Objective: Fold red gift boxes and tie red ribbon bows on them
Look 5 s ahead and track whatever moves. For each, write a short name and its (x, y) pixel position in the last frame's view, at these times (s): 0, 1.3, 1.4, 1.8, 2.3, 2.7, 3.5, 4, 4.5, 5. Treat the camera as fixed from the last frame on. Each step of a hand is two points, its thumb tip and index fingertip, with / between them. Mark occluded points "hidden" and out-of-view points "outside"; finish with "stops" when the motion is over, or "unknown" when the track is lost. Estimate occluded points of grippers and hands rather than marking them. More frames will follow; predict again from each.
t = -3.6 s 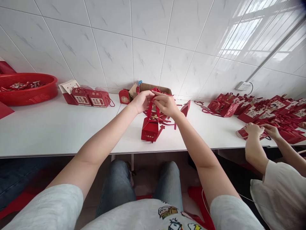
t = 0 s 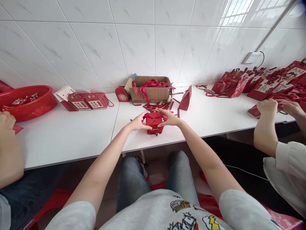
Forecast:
left hand: (152, 129)/(150, 112) (149, 119)/(147, 121) (149, 119)/(147, 121) (150, 119)/(148, 120) (150, 119)/(148, 121) (150, 119)/(148, 120) (153, 115)/(151, 114) (155, 109)/(155, 111) (152, 118)/(149, 118) (154, 111)/(157, 109)
right hand: (159, 127)/(156, 109) (157, 118)/(161, 118) (157, 119)/(163, 119) (161, 119)/(161, 120) (163, 122)/(167, 125) (162, 118)/(163, 122) (157, 115)/(155, 113) (153, 116)/(155, 117) (154, 116)/(155, 119) (151, 118)/(155, 122)

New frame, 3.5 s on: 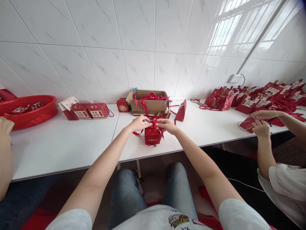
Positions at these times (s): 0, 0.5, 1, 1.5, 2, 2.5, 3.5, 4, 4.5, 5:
left hand: (152, 125)/(150, 124) (154, 119)/(154, 121) (152, 128)/(148, 128) (153, 121)/(156, 119) (151, 125)/(149, 127) (150, 127)/(148, 128) (152, 127)/(150, 122) (152, 126)/(151, 122) (151, 127)/(151, 128) (149, 127)/(151, 129)
right hand: (156, 124)/(154, 123) (153, 126)/(154, 127) (153, 126)/(154, 129) (151, 127)/(154, 131) (152, 125)/(154, 125) (153, 126)/(154, 122) (152, 128)/(151, 128) (152, 125)/(152, 129) unknown

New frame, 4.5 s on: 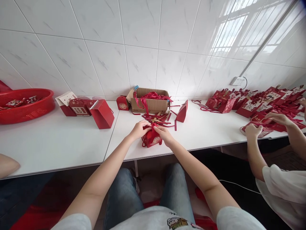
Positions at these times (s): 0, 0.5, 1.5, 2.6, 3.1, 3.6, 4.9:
left hand: (151, 128)/(151, 128) (150, 128)/(151, 129) (147, 128)/(147, 128) (147, 126)/(149, 127) (146, 125)/(148, 127) (148, 125)/(150, 126) (152, 128)/(147, 133)

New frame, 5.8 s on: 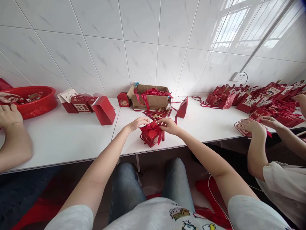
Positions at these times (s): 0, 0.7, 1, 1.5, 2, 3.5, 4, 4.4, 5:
left hand: (149, 123)/(147, 125) (148, 131)/(146, 123) (147, 134)/(150, 129) (147, 141)/(147, 139) (148, 141)/(146, 141) (151, 124)/(148, 128) (152, 126)/(151, 127) (152, 125)/(151, 127) (152, 125)/(148, 129)
right hand: (160, 127)/(156, 124) (154, 127)/(154, 125) (150, 124)/(149, 125) (151, 124)/(151, 125) (151, 125)/(150, 126) (156, 126)/(160, 125) (158, 126)/(157, 125) (157, 125)/(156, 123) (156, 130)/(151, 131)

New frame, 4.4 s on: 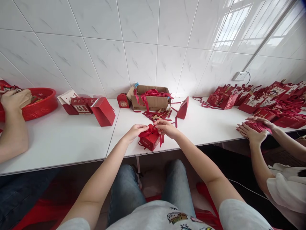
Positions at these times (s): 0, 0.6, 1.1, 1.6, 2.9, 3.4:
red gift box with ribbon bow: (150, 139) (150, 139) (150, 139) (150, 139) (156, 134) (191, 120)
left hand: (150, 128)/(150, 129) (151, 127)/(147, 132) (149, 127)/(147, 132) (147, 127)/(145, 132) (146, 148)/(145, 136) (145, 145)/(144, 137)
right hand: (156, 127)/(155, 125) (155, 132)/(150, 133) (158, 133)/(150, 133) (157, 134)/(150, 133) (157, 141)/(162, 120) (183, 132)/(197, 127)

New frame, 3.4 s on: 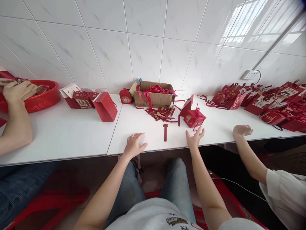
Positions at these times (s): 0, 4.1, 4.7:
plain red gift box: (106, 107) (109, 104) (116, 102)
left hand: (146, 142)/(145, 134) (106, 107)/(95, 102) (112, 105)/(98, 98)
right hand: (186, 130)/(200, 126) (160, 158)/(154, 159) (161, 113)/(159, 111)

